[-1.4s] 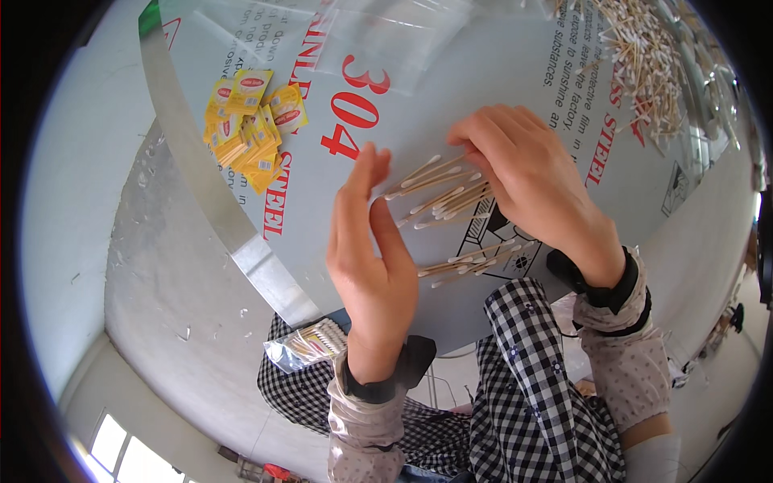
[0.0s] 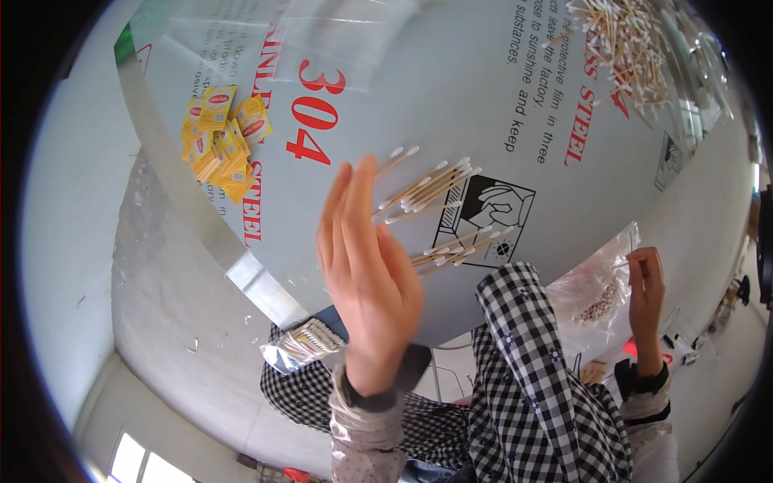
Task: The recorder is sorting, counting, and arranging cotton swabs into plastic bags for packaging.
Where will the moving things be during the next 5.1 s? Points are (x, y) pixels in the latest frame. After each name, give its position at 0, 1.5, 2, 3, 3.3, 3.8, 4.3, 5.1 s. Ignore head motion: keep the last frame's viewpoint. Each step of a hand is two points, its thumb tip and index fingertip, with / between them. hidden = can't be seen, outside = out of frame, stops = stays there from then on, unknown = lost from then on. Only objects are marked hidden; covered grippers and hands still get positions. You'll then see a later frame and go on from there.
bunch of cotton swabs: (432, 196) (421, 213) (407, 210) (429, 216) (419, 219) (409, 220) (414, 217) (434, 210)
right hand: (631, 263)/(628, 262) (484, 181)/(476, 102) (467, 198)/(450, 122) (540, 194)/(488, 110) (529, 196)/(475, 112) (519, 196)/(440, 106) (547, 184)/(461, 101) (501, 223)/(486, 223)

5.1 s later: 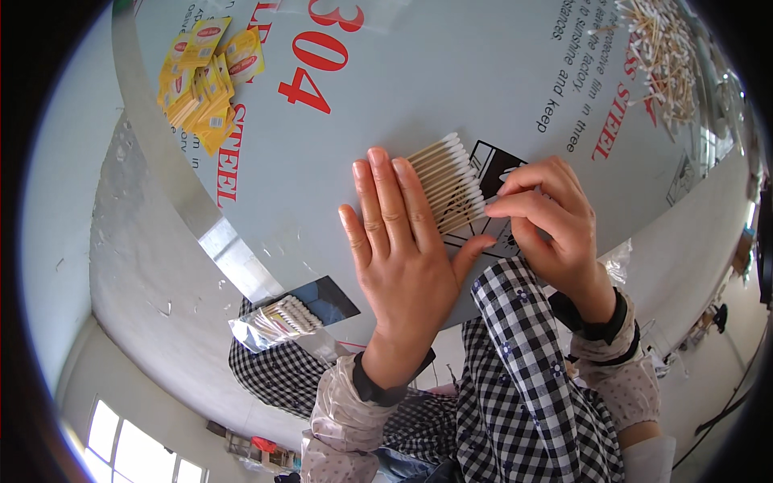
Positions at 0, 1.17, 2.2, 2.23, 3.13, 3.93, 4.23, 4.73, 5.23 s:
bunch of cotton swabs: (442, 186) (443, 189) hidden hidden hidden (450, 207) (445, 195) (443, 189) (441, 182)
small bunch of three cotton swabs: hidden hidden (429, 157) (428, 157) (425, 158) (423, 124) stops
right hand: (514, 211)/(501, 208) (506, 192)/(489, 187) (507, 167)/(473, 162) (507, 167)/(472, 161) (507, 163)/(467, 156) (492, 120)/(483, 110) (520, 183)/(510, 176) (515, 194)/(506, 184) (510, 204)/(494, 188)

